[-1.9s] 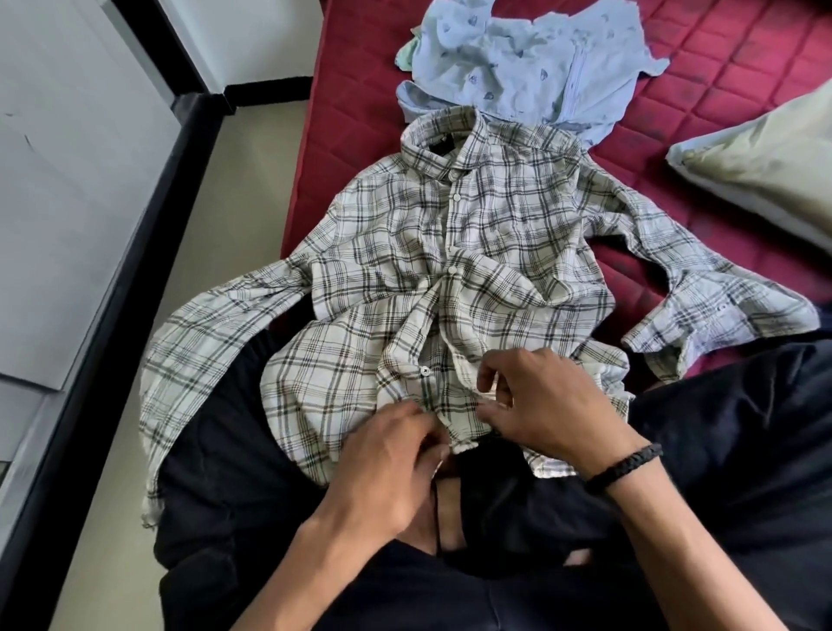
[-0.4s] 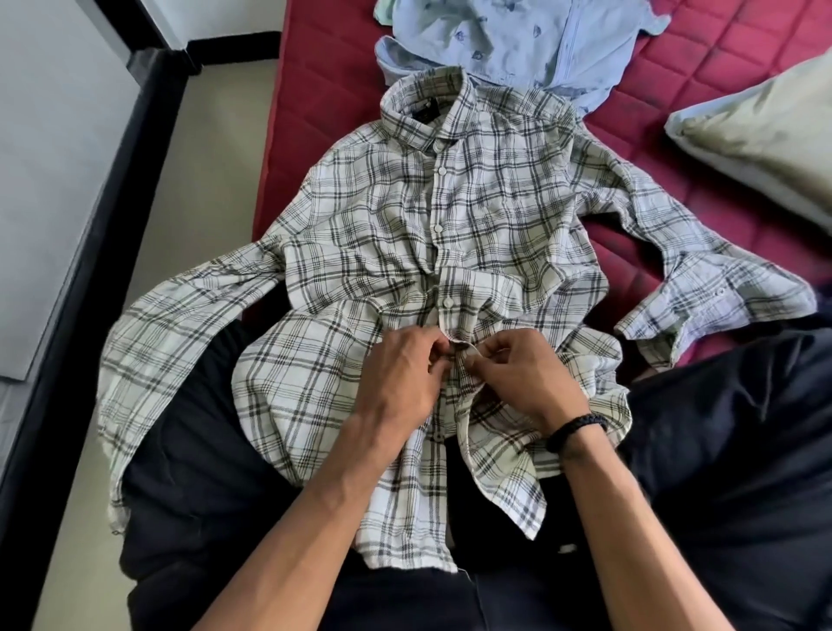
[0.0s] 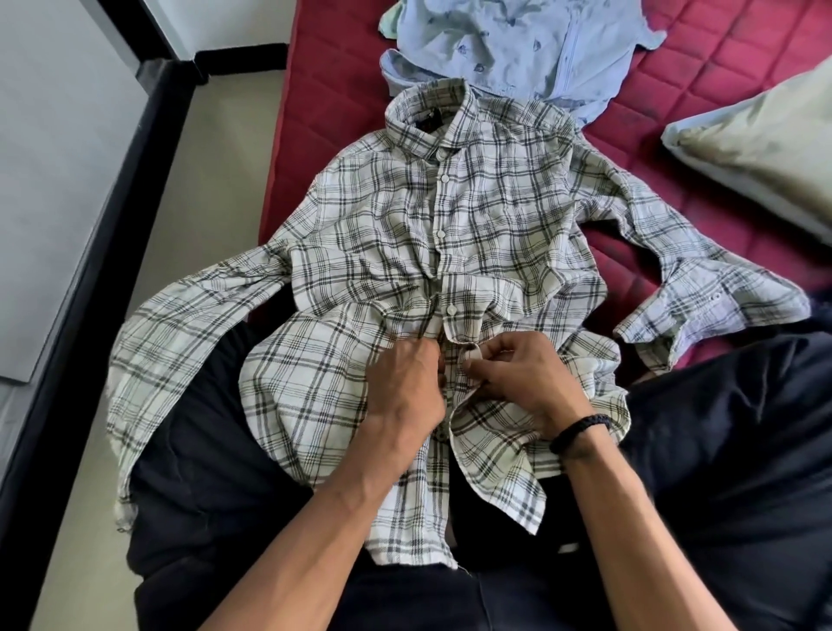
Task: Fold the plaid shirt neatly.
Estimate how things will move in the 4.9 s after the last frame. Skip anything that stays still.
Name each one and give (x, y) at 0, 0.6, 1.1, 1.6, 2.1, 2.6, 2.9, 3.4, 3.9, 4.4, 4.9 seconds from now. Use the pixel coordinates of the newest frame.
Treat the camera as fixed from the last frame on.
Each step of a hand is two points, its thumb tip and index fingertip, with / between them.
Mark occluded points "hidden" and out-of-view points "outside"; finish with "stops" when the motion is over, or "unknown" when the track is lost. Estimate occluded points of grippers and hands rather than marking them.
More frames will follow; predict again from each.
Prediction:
left hand: (422, 374)/(430, 361) (454, 358)/(450, 347) (447, 354)/(432, 339) (450, 354)/(437, 342) (450, 355)/(440, 344) (447, 355)/(439, 343) (449, 351)/(436, 344) (451, 353)/(437, 346) (440, 350)/(428, 343) (441, 345)/(432, 331) (454, 329)/(435, 337)
right hand: (461, 366)/(473, 367) (460, 350)/(462, 355) (454, 351)/(457, 356) (458, 350)/(466, 356) (462, 348)/(470, 353) (453, 349)/(467, 359) (454, 354)/(462, 359) (455, 354)/(455, 360) (451, 351)/(446, 352) (454, 345)/(455, 342) (441, 358)/(442, 342)

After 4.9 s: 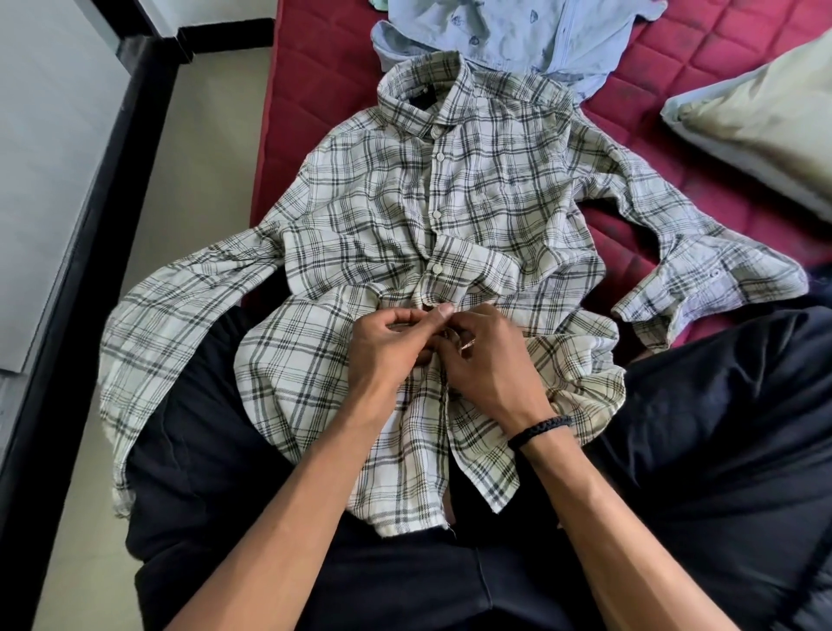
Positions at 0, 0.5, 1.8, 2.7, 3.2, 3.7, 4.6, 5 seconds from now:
white plaid shirt: (439, 264) (439, 263) (438, 258) (441, 249) stops
left hand: (451, 310)/(432, 318) (435, 325)/(418, 311) (434, 310)/(408, 302) (431, 282)/(425, 276) (434, 339)/(440, 332) (418, 353)/(422, 342) (436, 344)/(435, 329) (439, 348)/(442, 316)
right hand: (439, 340)/(440, 324) (447, 324)/(444, 315) (456, 315)/(452, 302) (424, 367)/(456, 342) (445, 364)/(452, 346) (452, 336)/(458, 336) stops

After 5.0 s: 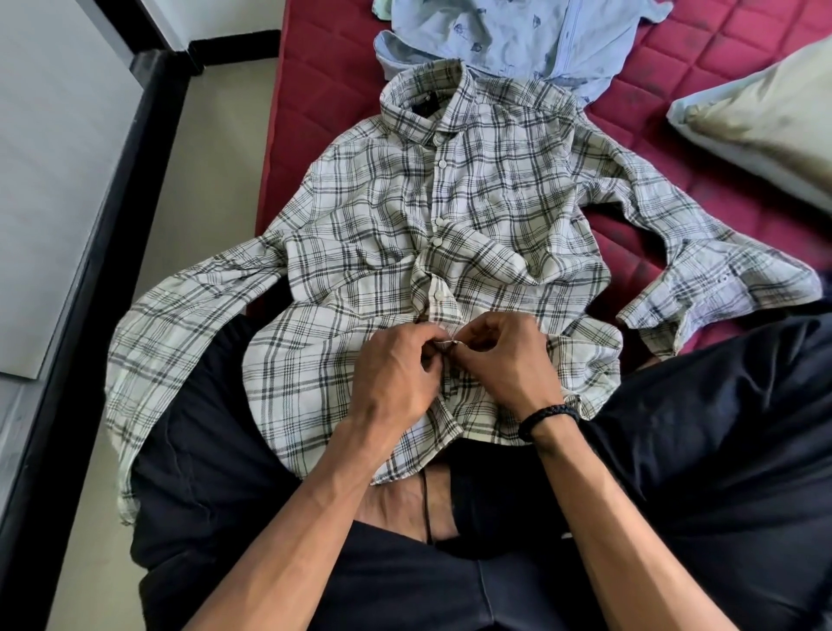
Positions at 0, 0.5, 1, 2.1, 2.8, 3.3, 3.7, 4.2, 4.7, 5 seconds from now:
left hand: (441, 356)/(444, 323) (442, 350)/(439, 332) (446, 348)/(439, 323) (436, 354)/(436, 301) (434, 345)/(434, 330) (442, 348)/(444, 325) (439, 345)/(441, 335) (432, 259)/(430, 269) (370, 126)/(346, 131) (348, 18)/(335, 29)
right hand: (451, 345)/(459, 346) (441, 346)/(447, 353) (441, 342)/(441, 343) (446, 356)/(443, 346) (448, 346)/(446, 339) (455, 343)/(451, 337) (450, 348)/(446, 339) (452, 285)/(454, 287) (519, 99)/(530, 85) (528, 90)/(534, 67)

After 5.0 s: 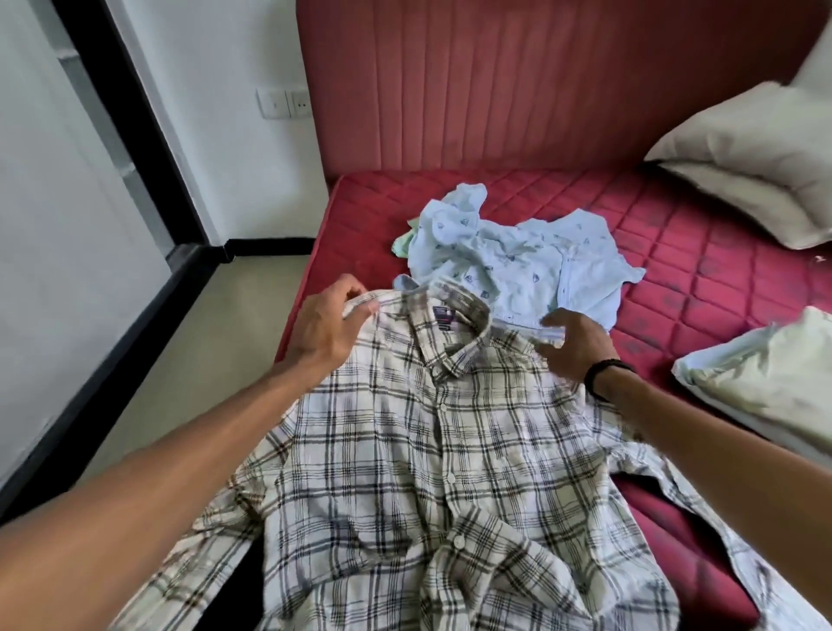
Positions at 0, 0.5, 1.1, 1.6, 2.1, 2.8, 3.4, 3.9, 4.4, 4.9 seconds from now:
white plaid shirt: (452, 507) (386, 482) (468, 142) (470, 190) (673, 366) outside (520, 421) (448, 426) (457, 447) (467, 453)
left hand: (379, 295)/(364, 298) (255, 142)/(218, 129) unknown
right hand: (540, 349)/(543, 329) (578, 244)/(586, 259) unknown

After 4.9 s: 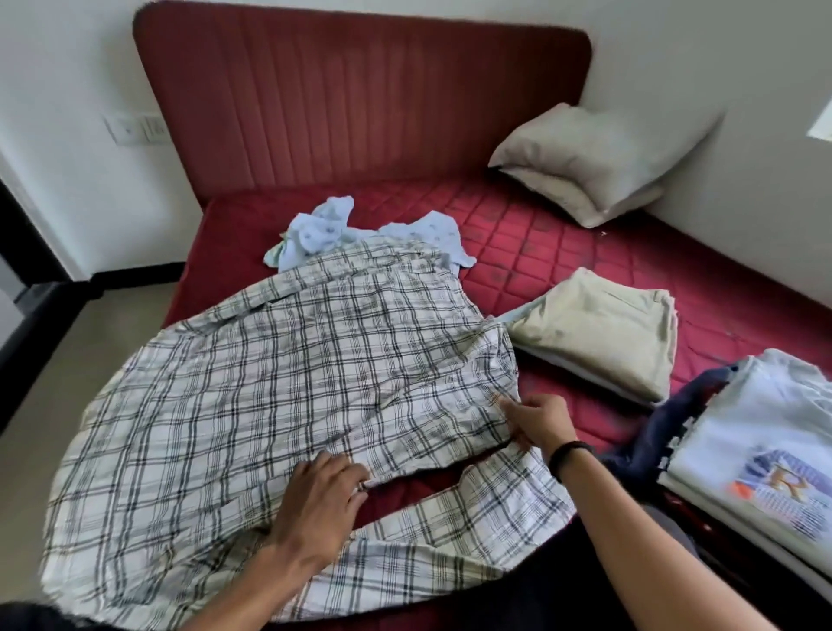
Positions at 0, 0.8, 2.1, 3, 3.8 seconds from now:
white plaid shirt: (312, 410) (312, 440) (304, 416) (314, 417) (304, 415)
left hand: (371, 499)/(370, 475) (363, 579)/(360, 576) (328, 559)/(318, 549) (91, 592)/(139, 547) (89, 554)/(103, 554)
right hand: (493, 404)/(512, 425) (566, 478)/(579, 450) (548, 440)/(557, 430) (520, 474)/(508, 476) (528, 459)/(523, 464)

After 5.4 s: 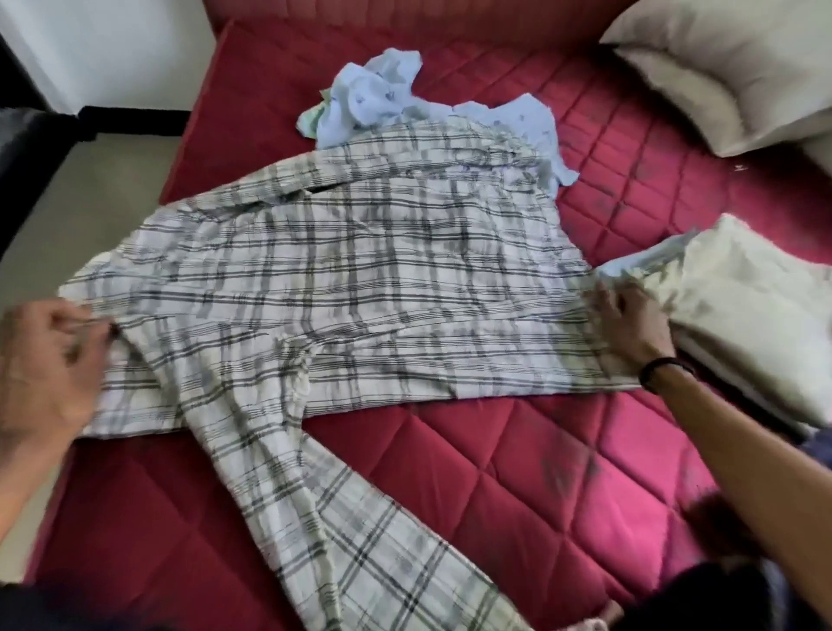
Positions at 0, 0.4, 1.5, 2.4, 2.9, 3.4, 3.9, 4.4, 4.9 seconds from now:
white plaid shirt: (358, 280) (365, 281) (363, 300) (320, 358) (352, 302) (323, 333) (352, 291) (370, 292) (367, 287)
right hand: (599, 287)/(608, 307) (607, 382)/(627, 392) outside/(493, 629) outside unknown

